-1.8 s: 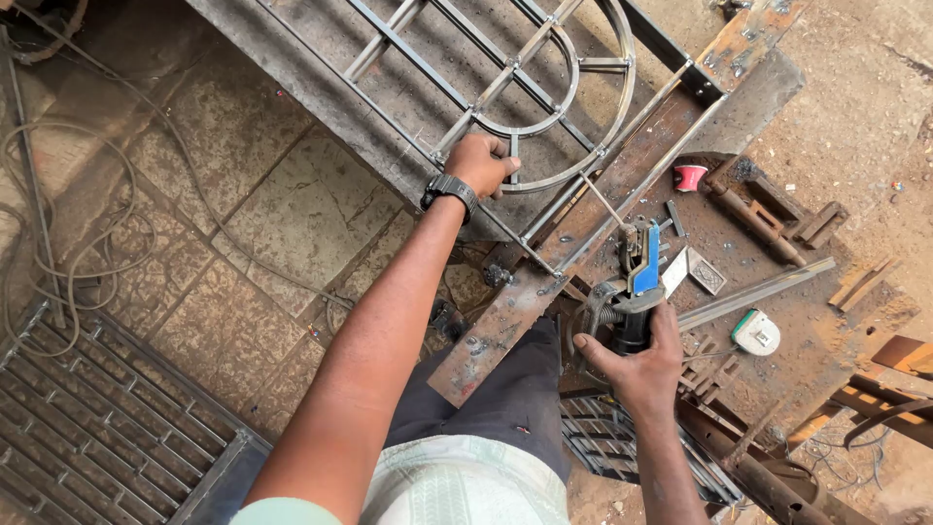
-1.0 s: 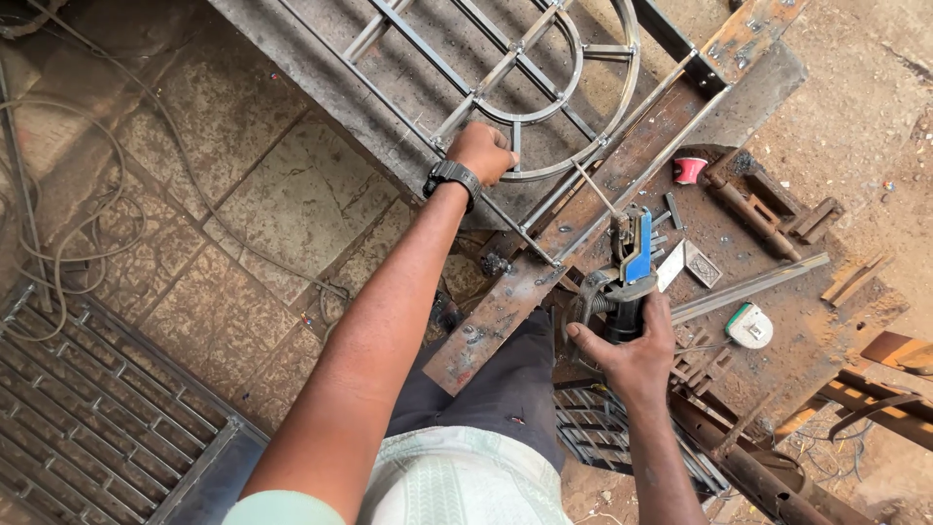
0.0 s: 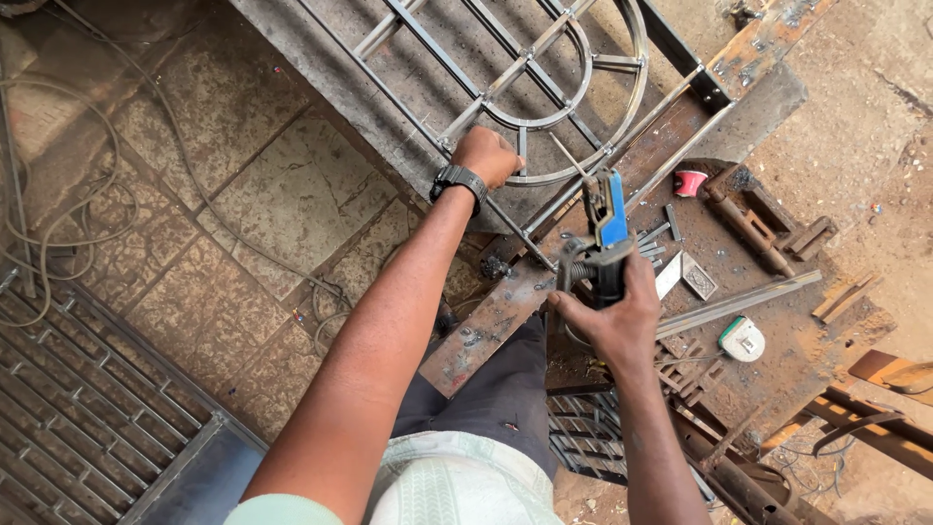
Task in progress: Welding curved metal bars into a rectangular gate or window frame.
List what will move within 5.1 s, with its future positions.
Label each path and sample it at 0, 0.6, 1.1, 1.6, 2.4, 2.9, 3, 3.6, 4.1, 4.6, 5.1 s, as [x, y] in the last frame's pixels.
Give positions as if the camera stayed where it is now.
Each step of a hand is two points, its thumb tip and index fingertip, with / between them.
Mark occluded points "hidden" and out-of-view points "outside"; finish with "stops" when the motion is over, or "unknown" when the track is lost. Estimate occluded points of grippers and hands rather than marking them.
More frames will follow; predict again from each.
blue and black welding electrode holder: [606, 244] [579, 213] [579, 221] [580, 223] [607, 253] [594, 263] [592, 262] [588, 260] [587, 269] [580, 270] [588, 267]
left hand: [523, 163]/[513, 160] [523, 162]/[514, 162] [516, 163]/[507, 171] [528, 164]/[510, 140] [517, 161]/[510, 159] [522, 159]/[514, 156] [522, 156]/[514, 153] [456, 160]/[457, 154] [410, 209]/[407, 207] [418, 224]/[414, 222] [418, 235]/[415, 236]
right hand: [549, 297]/[609, 242] [529, 278]/[604, 205] [531, 283]/[606, 210] [536, 281]/[601, 212] [549, 307]/[611, 252] [547, 323]/[615, 250] [547, 322]/[611, 249] [548, 320]/[610, 246] [545, 329]/[600, 253] [543, 327]/[598, 254] [549, 318]/[594, 256]

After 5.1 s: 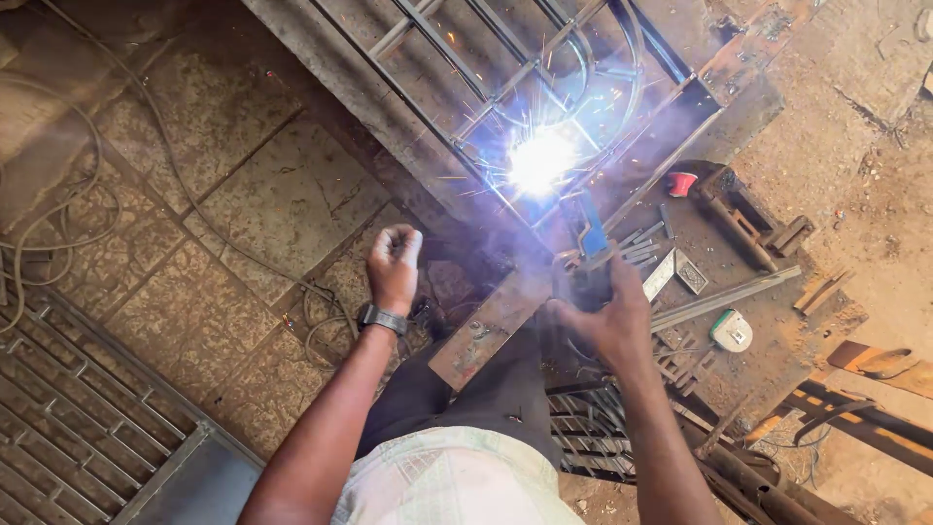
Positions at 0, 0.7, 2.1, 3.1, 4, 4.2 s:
blue and black welding electrode holder: [589, 255] [599, 183] [580, 183] [582, 187] outside outside
left hand: [415, 233]/[412, 233] [490, 275]/[485, 266] [501, 264]/[486, 246] [505, 270]/[483, 256] [599, 245]/[608, 230] [621, 223]/[617, 217]
right hand: [553, 306]/[594, 245] [567, 239]/[612, 181] [545, 236]/[589, 174] [548, 241]/[587, 187] outside outside

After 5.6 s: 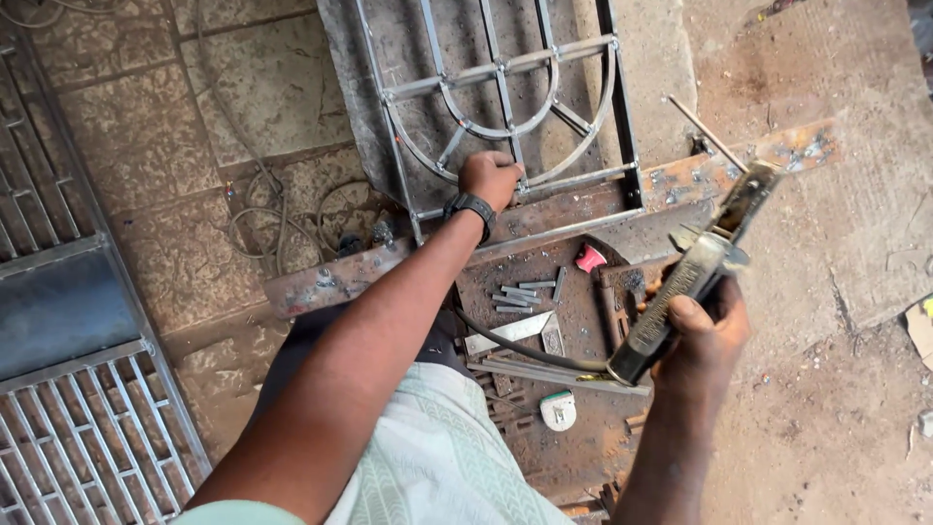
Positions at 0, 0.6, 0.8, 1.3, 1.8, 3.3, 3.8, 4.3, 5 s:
blue and black welding electrode holder: [694, 274] [646, 257] [627, 247] [583, 220] [577, 216] [624, 262] [617, 257] [586, 258] [573, 261]
left hand: [521, 165]/[519, 168] [524, 166]/[521, 167] [525, 166]/[520, 166] [526, 170]/[521, 166] [527, 172]/[522, 167] [518, 170]/[495, 152] [517, 173]/[494, 155] [512, 167]/[500, 157] [483, 173]/[470, 166]
right hand: [680, 301]/[691, 262] [622, 274]/[647, 245] [587, 270]/[616, 236] [539, 266]/[583, 222] [531, 265]/[574, 218] [566, 298]/[613, 258] [561, 297]/[603, 265] [541, 307]/[612, 248] [539, 313]/[605, 250]

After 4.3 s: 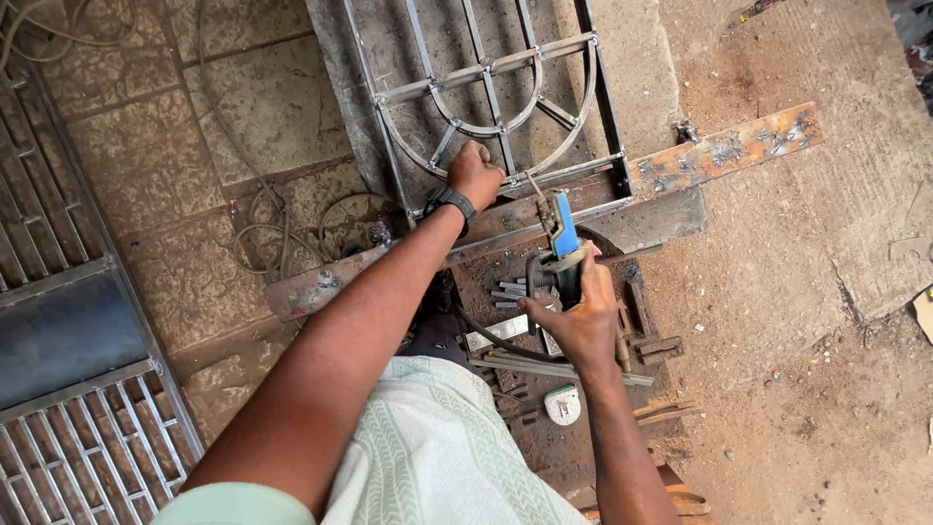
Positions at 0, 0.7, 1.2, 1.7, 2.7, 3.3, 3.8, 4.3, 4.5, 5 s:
blue and black welding electrode holder: [564, 252] [553, 255] [552, 257] [559, 255] [557, 192] [553, 197] [555, 202] [560, 203] [557, 200] [612, 169]
left hand: [496, 169]/[484, 159] [464, 174]/[451, 167] [502, 240]/[492, 231] [512, 254]/[506, 248] [542, 228]/[553, 226] [538, 230]/[546, 232] [539, 232]/[552, 228] [541, 231]/[555, 227] [540, 230]/[553, 225] [575, 231]/[586, 227]
right hand: [523, 302]/[590, 241] [522, 308]/[583, 244] [516, 307]/[581, 243] [523, 304]/[586, 242] [535, 241]/[575, 186] [525, 243]/[558, 204] [528, 245]/[563, 197] [528, 246]/[571, 196] [528, 245]/[568, 196] [568, 212]/[604, 196]

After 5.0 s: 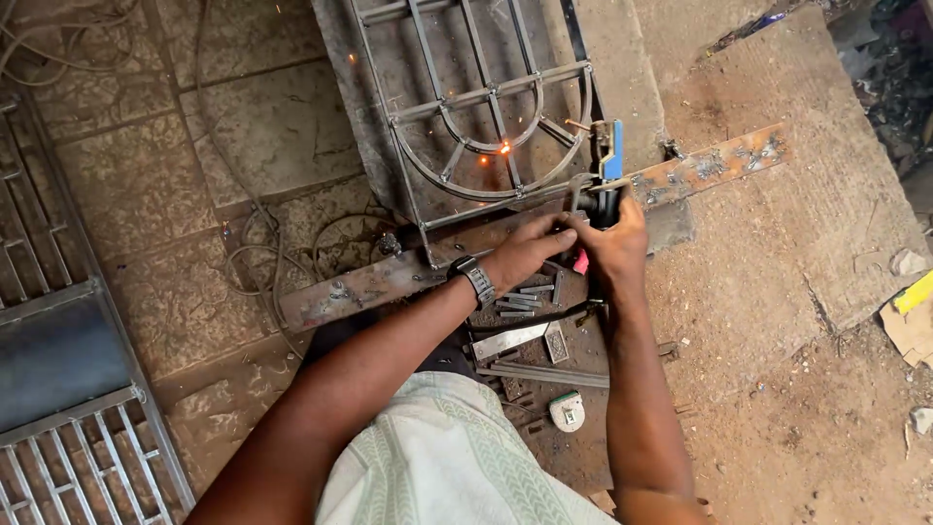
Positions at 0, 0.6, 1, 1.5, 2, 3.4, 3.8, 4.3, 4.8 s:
blue and black welding electrode holder: [605, 178] [584, 170] [582, 172] [582, 172] [582, 174] [552, 189] [532, 185] [553, 182] [550, 150]
left hand: [570, 236]/[580, 234] [556, 227]/[567, 223] [554, 228]/[562, 226] [554, 228]/[565, 225] [553, 227]/[565, 224] [536, 241]/[539, 246] [520, 237]/[525, 244] [532, 233]/[539, 236] [538, 219]/[535, 204]
right hand: [563, 218]/[597, 203] [542, 214]/[605, 171] [541, 215]/[595, 174] [541, 214]/[589, 178] [544, 216]/[596, 174] [531, 237]/[564, 190] [511, 239]/[552, 179] [520, 231]/[557, 188] [522, 199]/[547, 173]

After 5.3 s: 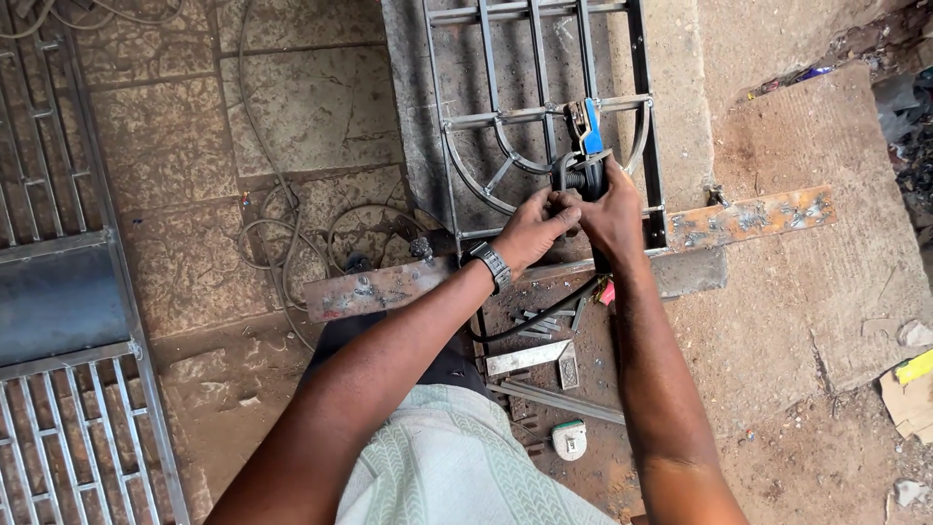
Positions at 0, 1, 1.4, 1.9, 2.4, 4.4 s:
blue and black welding electrode holder: [588, 155] [588, 163] [586, 166] [584, 169] [662, 213] hidden
left hand: [579, 212]/[572, 197] [578, 217]/[574, 201] [577, 218]/[567, 199] [573, 219]/[557, 202] [532, 298]/[530, 255] unknown
right hand: [558, 195]/[606, 155] [557, 203]/[582, 170] [556, 205]/[582, 171] [552, 205]/[579, 168] [629, 229]/[645, 218] [499, 195]/[529, 177]

